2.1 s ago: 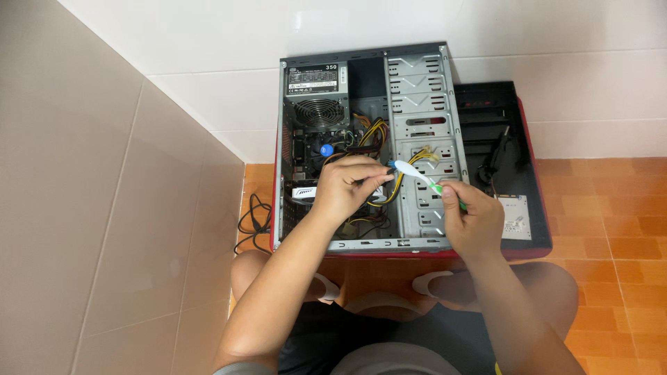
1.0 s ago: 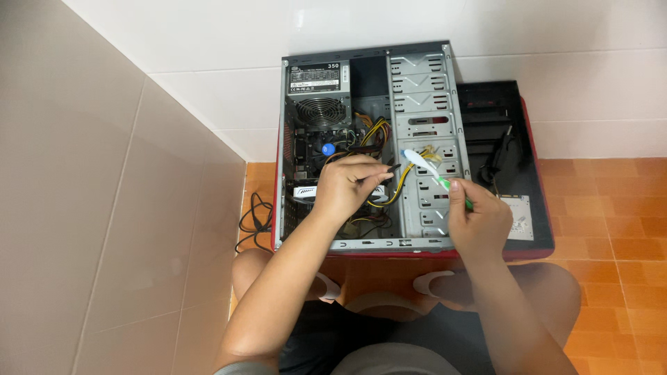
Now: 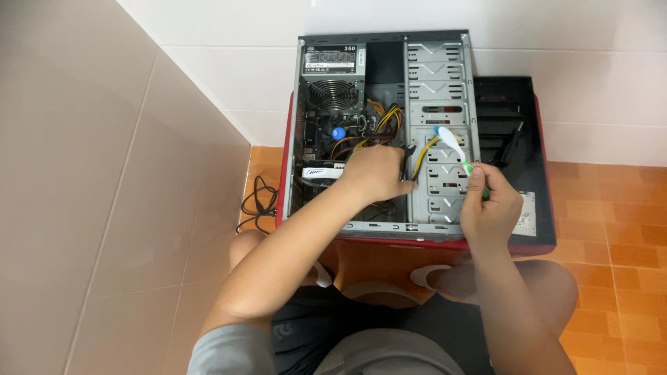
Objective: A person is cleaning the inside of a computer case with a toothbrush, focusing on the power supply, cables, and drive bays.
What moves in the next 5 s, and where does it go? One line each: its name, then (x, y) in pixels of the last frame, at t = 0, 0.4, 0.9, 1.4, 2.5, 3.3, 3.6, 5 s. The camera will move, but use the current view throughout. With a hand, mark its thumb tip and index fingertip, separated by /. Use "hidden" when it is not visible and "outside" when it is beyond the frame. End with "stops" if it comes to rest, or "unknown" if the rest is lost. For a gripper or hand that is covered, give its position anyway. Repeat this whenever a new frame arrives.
white and green toothbrush: (465, 162) (461, 168) (459, 167) (453, 167) (393, 182) (395, 180) (391, 188) (393, 181)
bundle of yellow, red and black power cables: (394, 146) (373, 119) (369, 123) (373, 122) (366, 123) stops
left hand: (411, 188)/(398, 172) (360, 107)/(354, 91) (359, 123)/(358, 98) (374, 187)/(372, 155) (370, 178)/(369, 163) (370, 180)/(371, 162) (370, 180)/(370, 162) (370, 171)/(364, 164)
right hand: (480, 170)/(466, 171) (477, 171)/(462, 174) (473, 173)/(459, 173) (467, 171)/(456, 175) (403, 175)/(406, 179) (408, 179)/(413, 186) (402, 183)/(410, 190) (401, 179)/(409, 179)

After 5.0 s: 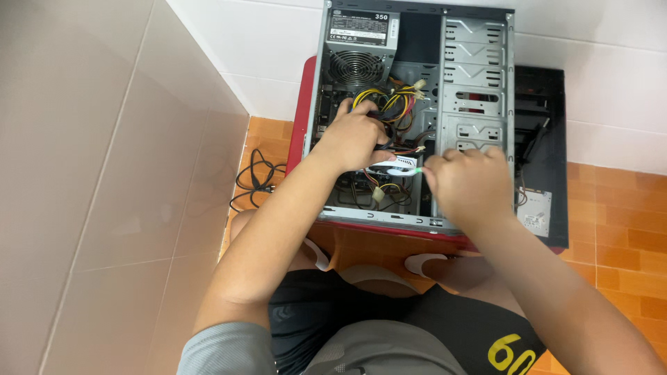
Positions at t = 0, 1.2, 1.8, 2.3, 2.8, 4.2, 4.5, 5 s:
white and green toothbrush: (419, 170) (418, 172) (424, 175) (421, 171) (421, 166) (443, 158) (441, 162) (493, 107)
left hand: (390, 156)/(383, 148) (389, 156)/(385, 148) (389, 155)/(385, 146) (386, 150)/(380, 149) (385, 145)/(375, 145) stops
right hand: (430, 169)/(435, 169) (428, 174)/(435, 176) (435, 183)/(444, 182) (431, 176)/(440, 177) (438, 167)/(440, 164) (461, 159)/(465, 160) (458, 161)/(461, 161) (512, 117)/(510, 111)

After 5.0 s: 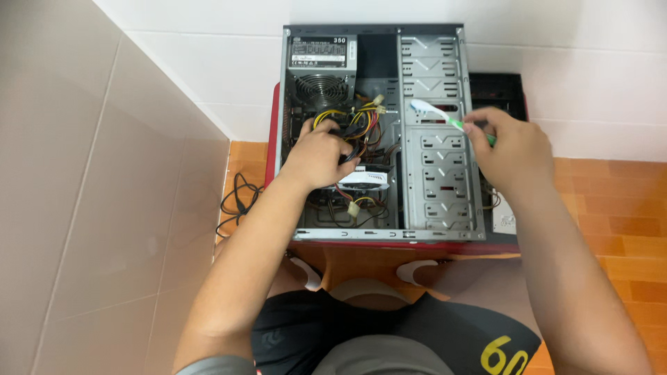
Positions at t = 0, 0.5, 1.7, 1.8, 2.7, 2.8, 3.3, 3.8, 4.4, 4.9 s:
white and green toothbrush: (450, 120) (437, 56) (465, 67) (470, 60) (440, 76) (445, 71) (461, 72) (462, 100) (460, 107) (474, 114)
right hand: (469, 128)/(466, 122) (455, 66)/(450, 59) (487, 76)/(483, 72) (487, 74)/(484, 68) (464, 82)/(457, 77) (467, 80)/(461, 75) (480, 84)/(472, 78) (485, 107)/(476, 98) (480, 116)/(472, 109) (495, 122)/(486, 116)

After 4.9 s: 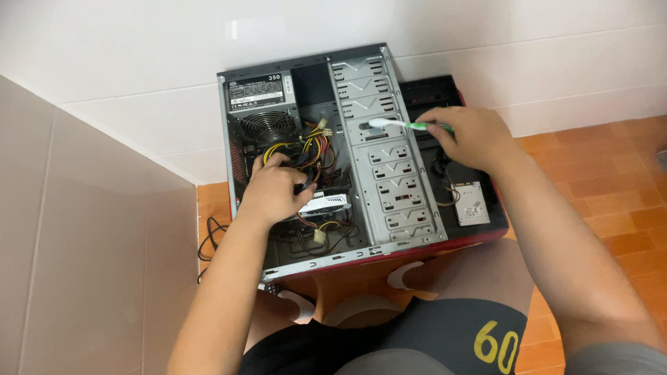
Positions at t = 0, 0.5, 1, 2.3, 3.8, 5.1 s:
white and green toothbrush: (411, 125) (412, 145) (413, 152) (414, 179) (394, 165) (464, 180)
bundle of yellow, red and black power cables: (300, 150) (300, 152) (305, 152) (317, 152) (316, 172) (325, 165)
left hand: (311, 192)/(303, 195) (314, 190)/(303, 194) (318, 195)/(305, 195) (330, 200)/(326, 192) (279, 126)/(281, 129) (324, 180)/(317, 155)
right hand: (431, 129)/(422, 125) (433, 148)/(421, 141) (435, 154)/(424, 149) (436, 186)/(426, 178) (407, 181)/(399, 165) (472, 197)/(468, 182)

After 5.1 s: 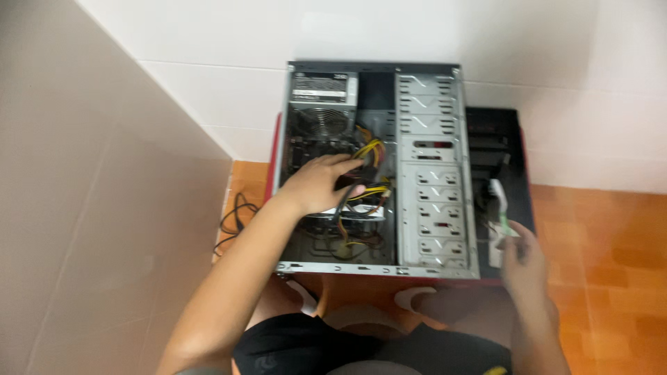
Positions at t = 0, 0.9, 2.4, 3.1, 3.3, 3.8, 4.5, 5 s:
bundle of yellow, red and black power cables: (365, 172) (368, 181) (372, 184) (372, 182) (375, 181) (378, 188) (374, 196) (370, 200)
black-handled screwdriver: hidden (492, 181) (525, 125) (392, 116) (392, 117) (377, 123) (358, 149) (351, 164)
left hand: (363, 188)/(361, 161) (354, 223)/(364, 183) (352, 213)/(368, 184) (356, 161)/(343, 139) (374, 166)/(353, 144) (379, 184)/(357, 176) (378, 198)/(356, 189) (370, 203)/(346, 197)
right hand: (507, 238)/(506, 222) (467, 250)/(471, 220) (516, 142)/(532, 136) (394, 129)/(403, 104) (395, 132)/(401, 107) (376, 138)/(382, 109) (355, 150)/(362, 145) (345, 160)/(357, 155)

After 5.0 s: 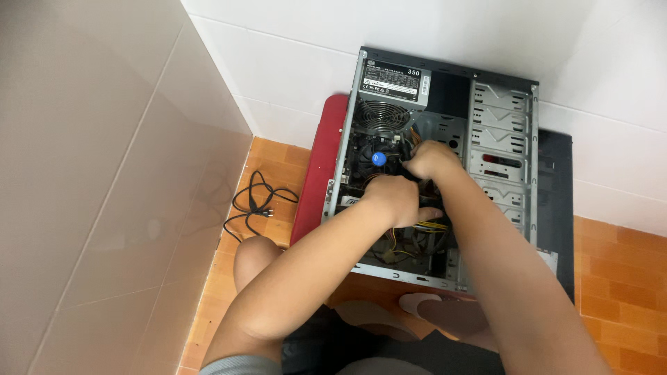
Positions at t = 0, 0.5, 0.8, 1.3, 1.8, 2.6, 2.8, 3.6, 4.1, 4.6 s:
left hand: (440, 214)/(404, 201) (395, 168)/(393, 169) (404, 173)/(401, 174) (404, 181)/(400, 180) (406, 183)/(407, 176) (391, 183)/(386, 181) (390, 180)/(384, 182) (382, 177)/(381, 179) stops
right hand: (404, 162)/(413, 158) (410, 165)/(422, 163) (412, 163)/(424, 163) (418, 166)/(426, 161) (420, 165)/(426, 166) (408, 161)/(420, 159) (406, 159)/(417, 158) (411, 155)/(415, 151) stops

